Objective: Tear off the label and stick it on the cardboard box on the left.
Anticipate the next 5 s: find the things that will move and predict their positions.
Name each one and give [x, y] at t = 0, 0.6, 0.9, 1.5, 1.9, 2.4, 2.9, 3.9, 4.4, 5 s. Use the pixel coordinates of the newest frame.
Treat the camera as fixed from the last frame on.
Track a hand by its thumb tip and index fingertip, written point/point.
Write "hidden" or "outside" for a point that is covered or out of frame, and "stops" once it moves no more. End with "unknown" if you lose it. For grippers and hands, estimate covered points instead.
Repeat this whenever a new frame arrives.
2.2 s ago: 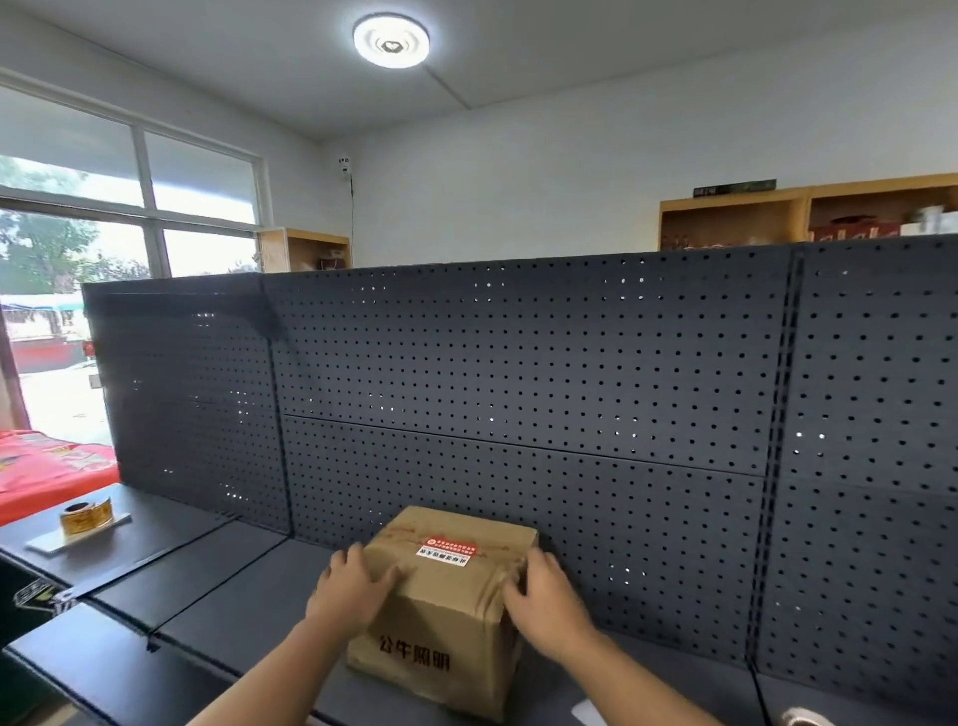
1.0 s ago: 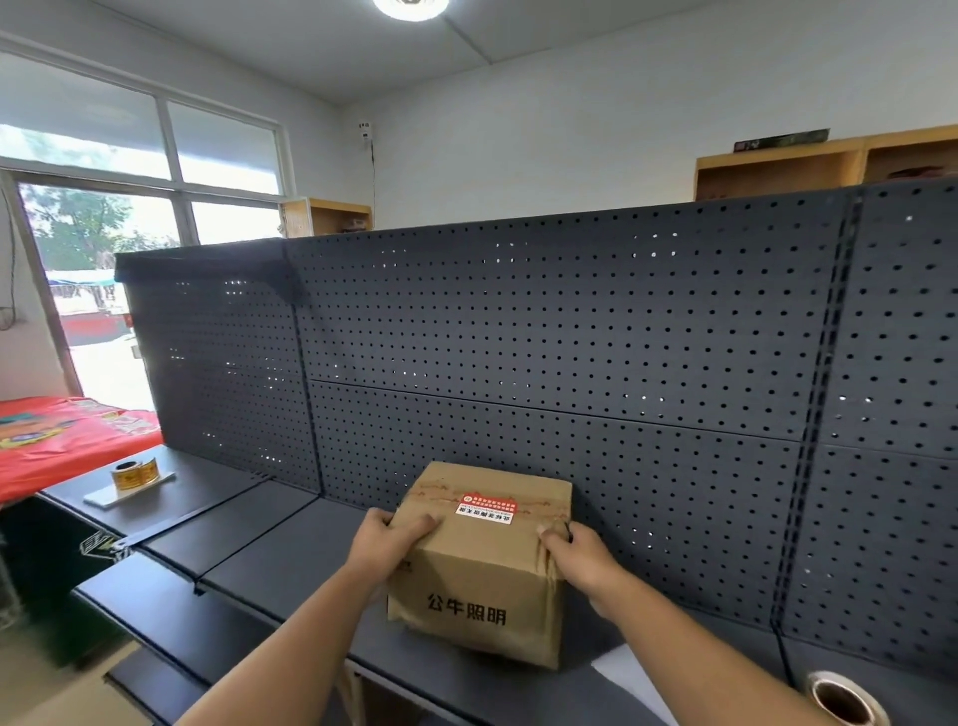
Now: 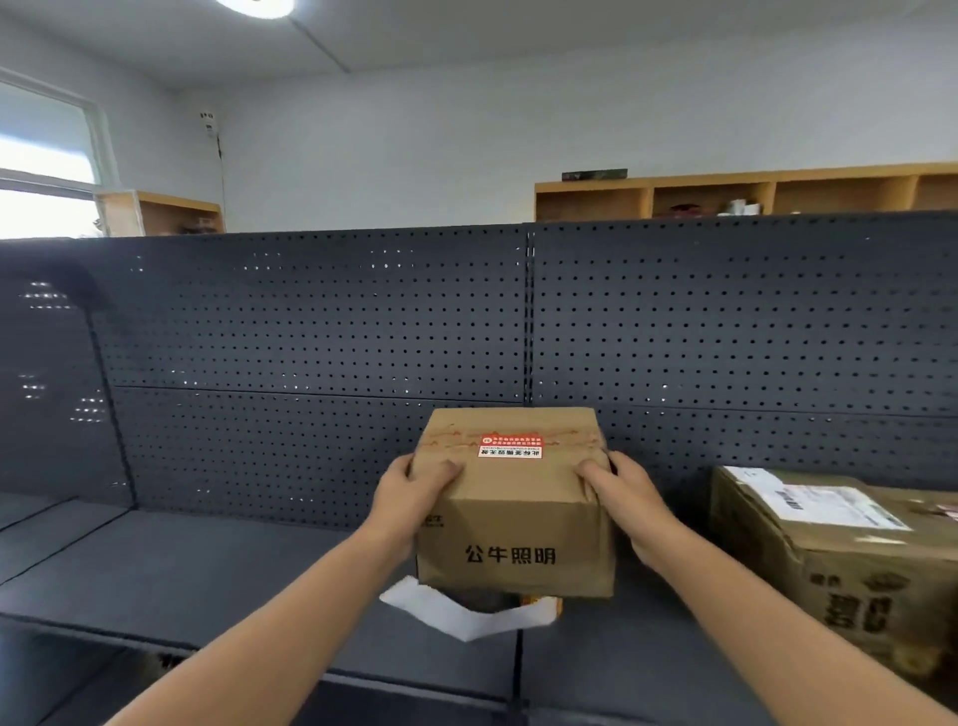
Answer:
brown cardboard box printed 公牛照明: [513, 501] [666, 550] [672, 565] [672, 577] [662, 592] [647, 585] [646, 581] [657, 560] stops
left hand: [457, 455]/[430, 451] [611, 498]/[575, 493] [614, 522]/[585, 514] [614, 531]/[589, 522] [608, 546]/[582, 540] [564, 545]/[550, 545] [575, 537]/[559, 537] [601, 487]/[581, 498] [594, 482]/[571, 494] [558, 474]/[559, 500]
right hand: [578, 459]/[578, 455] [741, 504]/[745, 484] [746, 532]/[753, 523] [748, 543]/[762, 524] [728, 551]/[735, 535] [723, 581]/[729, 550] [715, 598]/[721, 557] [739, 511]/[746, 489] [739, 504]/[735, 492] [702, 501]/[688, 489]

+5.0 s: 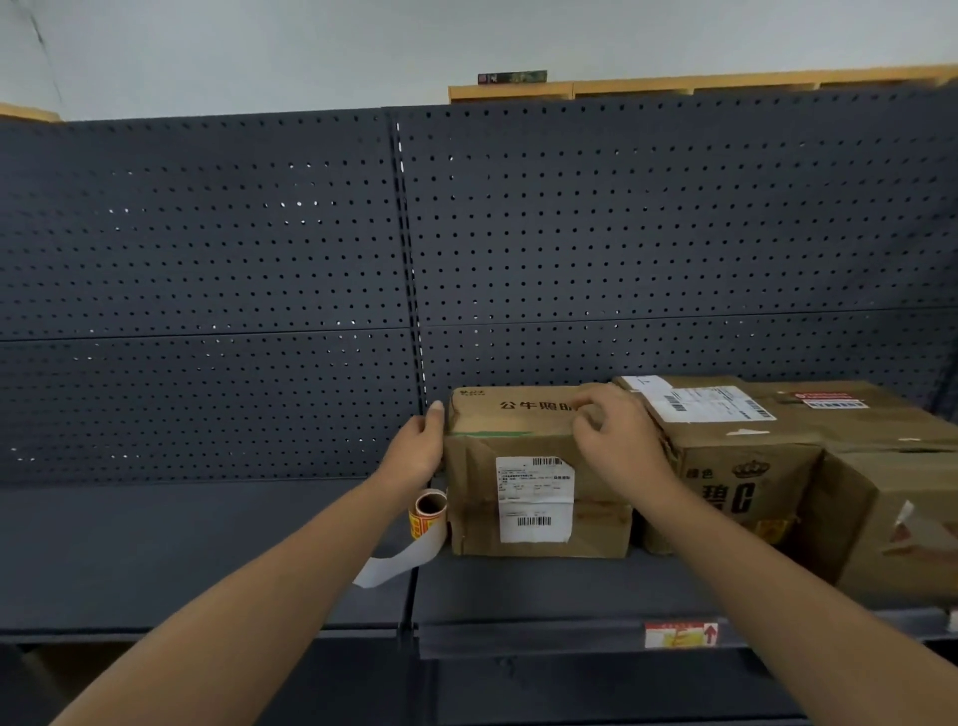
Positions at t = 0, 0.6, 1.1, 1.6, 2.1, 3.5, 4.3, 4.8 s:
label roll with white backing strip: [428, 515] [430, 512] [413, 517] [394, 534] [404, 521] [422, 515] [426, 521] [424, 531]
yellow and red fragile label: hidden hidden hidden hidden hidden hidden [441, 529] [453, 492]
left hand: [440, 400]/[446, 427] [444, 505]/[422, 503] [394, 533]/[403, 515] [387, 533]/[399, 528] [393, 513]/[409, 509] [399, 529]/[417, 524] [387, 525]/[403, 517] [417, 500]/[415, 487]
right hand: [580, 413]/[568, 403] [451, 456]/[430, 452] [428, 511]/[419, 510] [412, 528]/[410, 529] [415, 518]/[413, 524] [432, 525]/[424, 541] [456, 526]/[462, 542] [472, 493]/[481, 507]

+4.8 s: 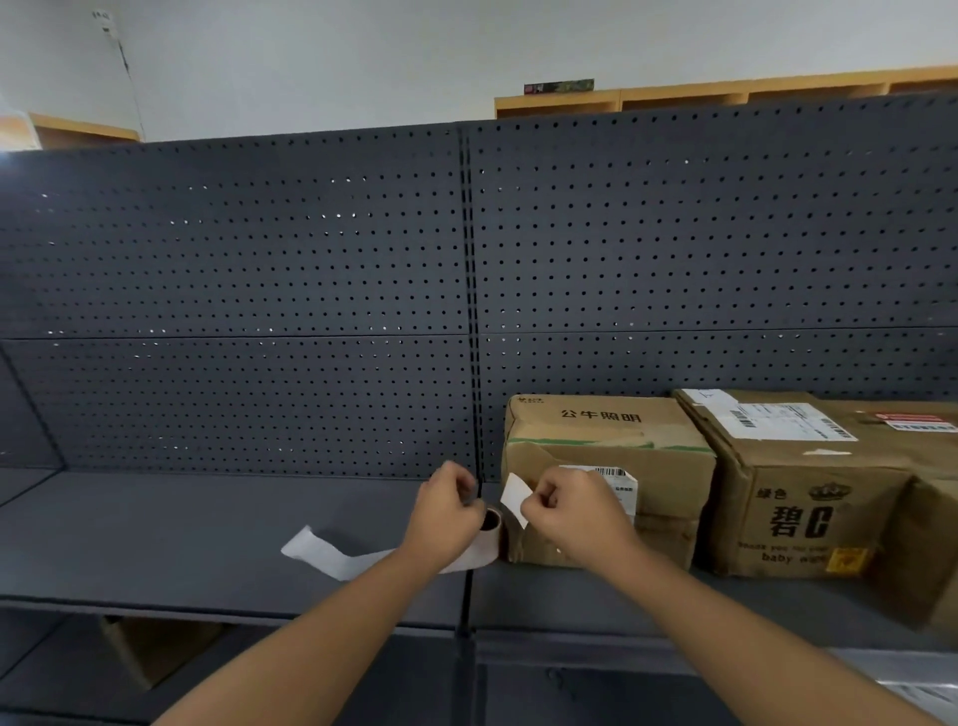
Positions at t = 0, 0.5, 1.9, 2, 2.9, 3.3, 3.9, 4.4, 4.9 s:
label roll with white backing strip: [484, 536] [497, 520] stops
yellow and red fragile label: [516, 498] [532, 437] [658, 410] [667, 409] [676, 428] [673, 434] [677, 444] [670, 446] [668, 445]
left hand: [476, 504]/[474, 491] [526, 438]/[526, 453] [657, 403]/[635, 384] [669, 405]/[649, 389] [680, 422]/[662, 405] [680, 428]/[658, 415] [661, 422]/[634, 427] [650, 423]/[631, 417] [643, 423]/[632, 411]
right hand: [535, 500]/[544, 515] [528, 467]/[539, 472] [678, 412]/[679, 414] [687, 412]/[688, 414] [696, 432]/[696, 433] [690, 434]/[693, 436] [682, 438]/[695, 441] [688, 434]/[691, 437] [694, 444]/[690, 437]

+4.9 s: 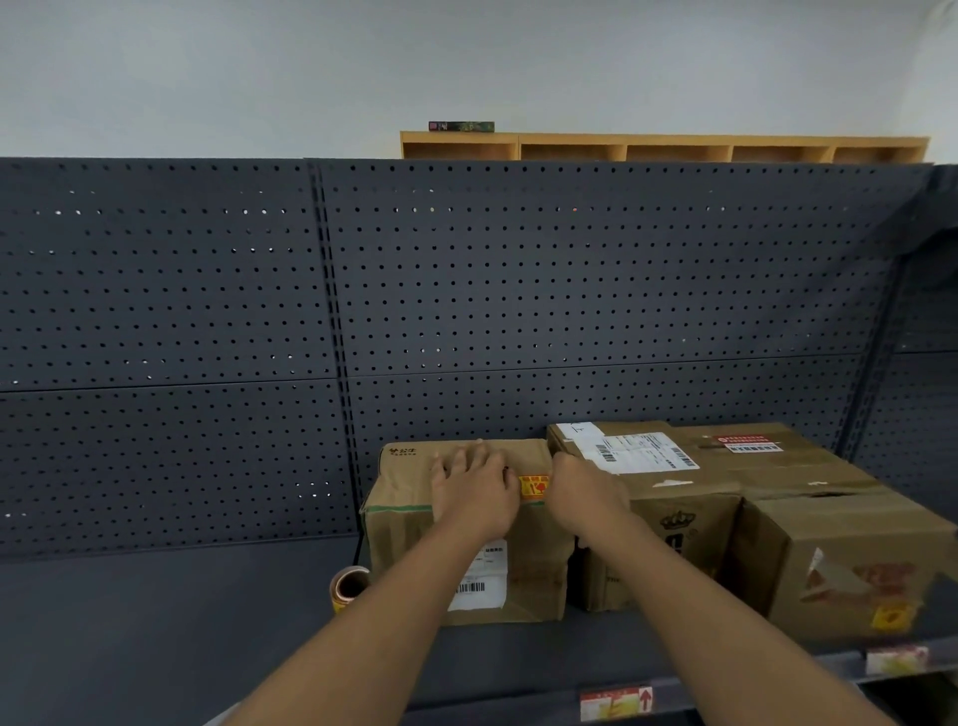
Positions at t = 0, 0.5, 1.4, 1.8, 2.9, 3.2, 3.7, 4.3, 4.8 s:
brown cardboard box printed 公牛照明: [469, 530] [469, 530] [469, 530] [469, 530] [446, 504] [463, 504] [479, 522] [481, 524] [457, 499]
yellow and red fragile label: [534, 486] [537, 486] [539, 482] [537, 479] [476, 425] [413, 423] hidden hidden hidden
left hand: [509, 466]/[503, 452] [511, 465]/[503, 451] [520, 462]/[507, 451] [496, 459]/[505, 462] [388, 454]/[367, 450] [368, 485]/[389, 506] [376, 510]/[405, 530] [415, 428]/[398, 430] [345, 467]/[357, 471]
right hand: [557, 483]/[555, 476] [559, 482]/[557, 466] [550, 471]/[558, 481] [560, 462]/[564, 491] [507, 457]/[510, 439] [494, 466]/[481, 413] [468, 493]/[438, 453] [530, 482]/[548, 447] [480, 459]/[498, 418]

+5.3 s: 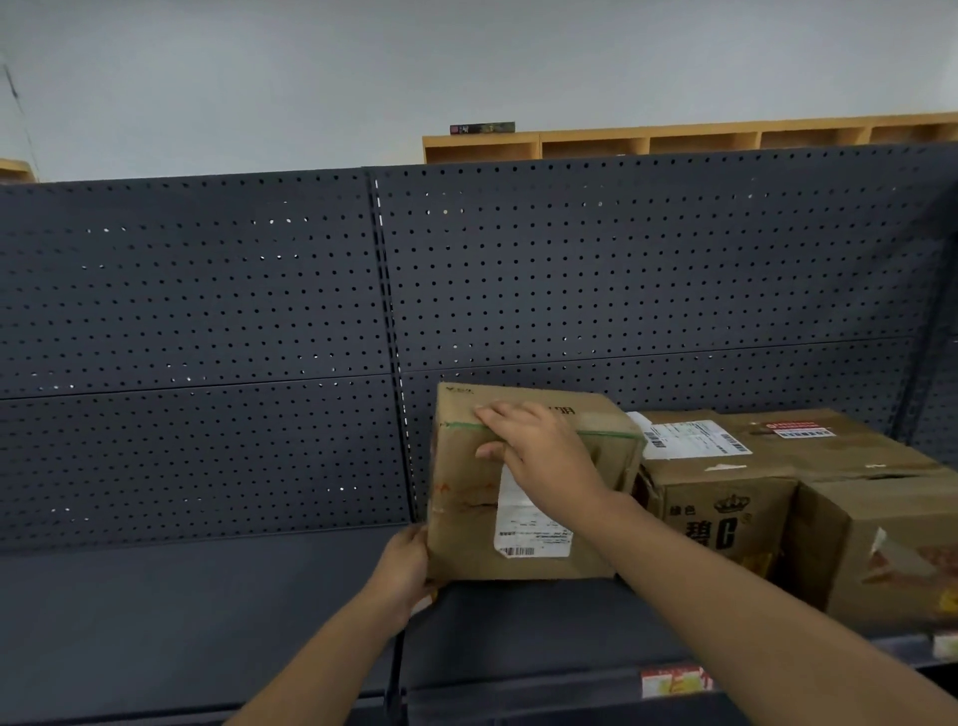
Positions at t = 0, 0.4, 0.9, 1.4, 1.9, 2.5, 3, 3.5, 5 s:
brown cardboard box printed 公牛照明: [531, 482] [536, 501] [535, 517] stops
label roll with white backing strip: [425, 599] [425, 599] [425, 599] [425, 599] [422, 580] [410, 569] [402, 570] stops
left hand: [427, 529]/[446, 530] [431, 529]/[451, 534] [428, 513]/[448, 519] [434, 501]/[454, 502] [423, 548]/[431, 544] [421, 592]/[427, 576] [399, 586]/[399, 587] [396, 588]/[409, 584] [398, 574]/[413, 557]
right hand: [493, 440]/[482, 408] [497, 466]/[491, 438] [484, 501]/[484, 469] [490, 475]/[484, 453] [452, 502]/[429, 490] [432, 570]/[434, 582] [429, 590]/[425, 597] [414, 580]/[418, 590] [421, 581]/[422, 597]

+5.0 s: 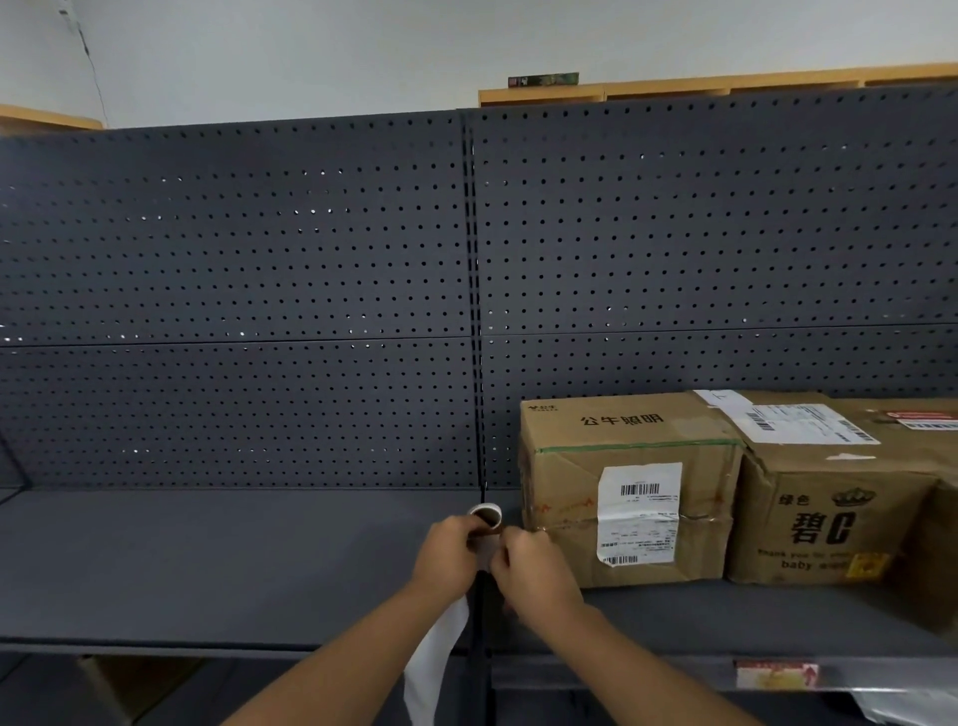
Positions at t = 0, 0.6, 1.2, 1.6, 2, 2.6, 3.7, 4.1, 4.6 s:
yellow and red fragile label: hidden [523, 534] [522, 482] [516, 482] [547, 464] [678, 416] [707, 431] [704, 436] [713, 440]
left hand: [476, 538]/[490, 524] [464, 547]/[474, 537] [508, 478]/[506, 493] [494, 469]/[492, 475] [521, 448]/[514, 448] [663, 404]/[652, 399] [696, 426]/[688, 410] [689, 429]/[677, 416] [691, 430]/[669, 417]
right hand: [504, 548]/[505, 564] [540, 540]/[546, 557] [510, 509]/[508, 504] [533, 484]/[531, 485] [560, 462]/[562, 471] [689, 413]/[698, 425] [720, 432]/[730, 439] [717, 434]/[726, 440] [706, 431]/[740, 442]

